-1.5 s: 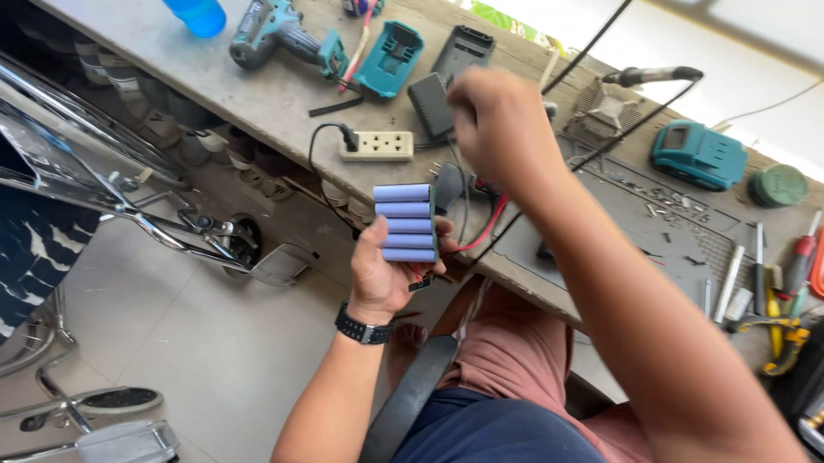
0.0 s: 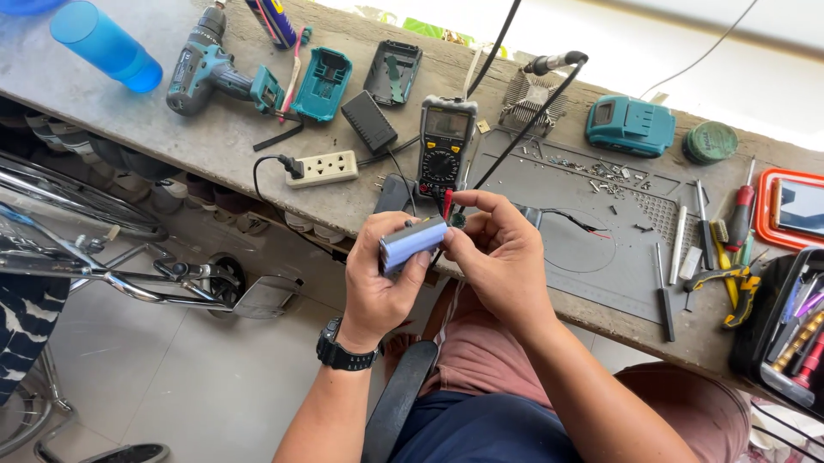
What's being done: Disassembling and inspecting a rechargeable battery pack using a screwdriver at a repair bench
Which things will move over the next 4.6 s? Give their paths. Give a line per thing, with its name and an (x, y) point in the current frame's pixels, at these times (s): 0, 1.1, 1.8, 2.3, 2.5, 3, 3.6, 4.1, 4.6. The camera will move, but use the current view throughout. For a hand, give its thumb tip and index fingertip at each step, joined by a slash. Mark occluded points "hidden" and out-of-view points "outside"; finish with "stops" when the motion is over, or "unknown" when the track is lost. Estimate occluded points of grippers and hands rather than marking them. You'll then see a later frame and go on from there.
purple five-cell battery pack: (413, 243) (344, 237) (335, 238) (528, 298) (614, 309) (646, 300) (619, 271) stops
black-handled screwdriver: (664, 296) (664, 296) (664, 296) (664, 296) (664, 296) (664, 296) (664, 296) (677, 277) (663, 278)
green scalloped insulating pad: hidden (362, 81) (391, 75) (405, 72) stops
left hand: (425, 247)/(411, 223) (335, 242)/(356, 213) (322, 241)/(345, 215) (531, 313)/(539, 287) (620, 321)/(615, 288) (645, 318)/(620, 251) (624, 284)/(605, 245) (612, 280)/(593, 235) (615, 281)/(594, 239)
right hand: (449, 232)/(456, 199) (383, 94)/(375, 87) (345, 101)/(340, 83) (551, 355)/(562, 318) (632, 356)/(652, 329) (665, 333)/(687, 312) (645, 291)/(656, 267) (691, 312)/(677, 293) (690, 305)/(676, 289)

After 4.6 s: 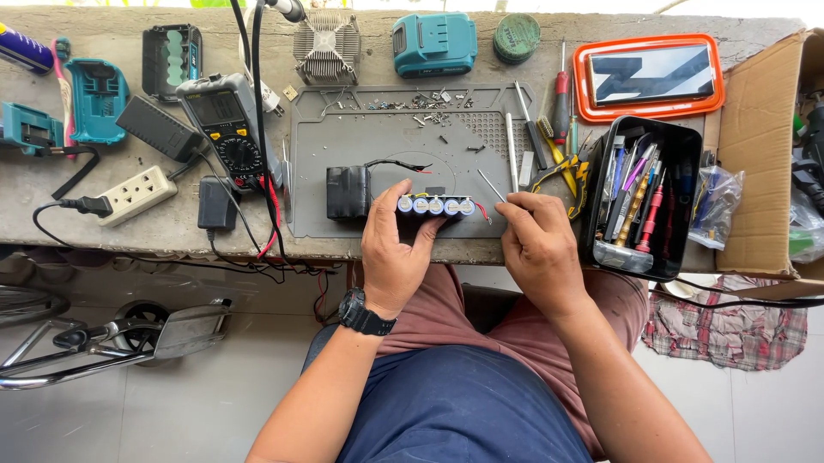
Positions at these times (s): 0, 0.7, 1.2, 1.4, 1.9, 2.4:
purple five-cell battery pack: (435, 206) (434, 214) (433, 212) (433, 212) (433, 213) (451, 211)
left hand: (442, 218)/(405, 183) (446, 224)/(411, 213) (445, 223)/(410, 212) (445, 222)/(410, 210) (436, 230)/(406, 204) (422, 225)/(433, 221)
right hand: (520, 216)/(500, 205) (513, 216)/(502, 211) (520, 217)/(502, 213) (520, 216)/(501, 214) (531, 214)/(510, 211) (479, 224)/(482, 192)

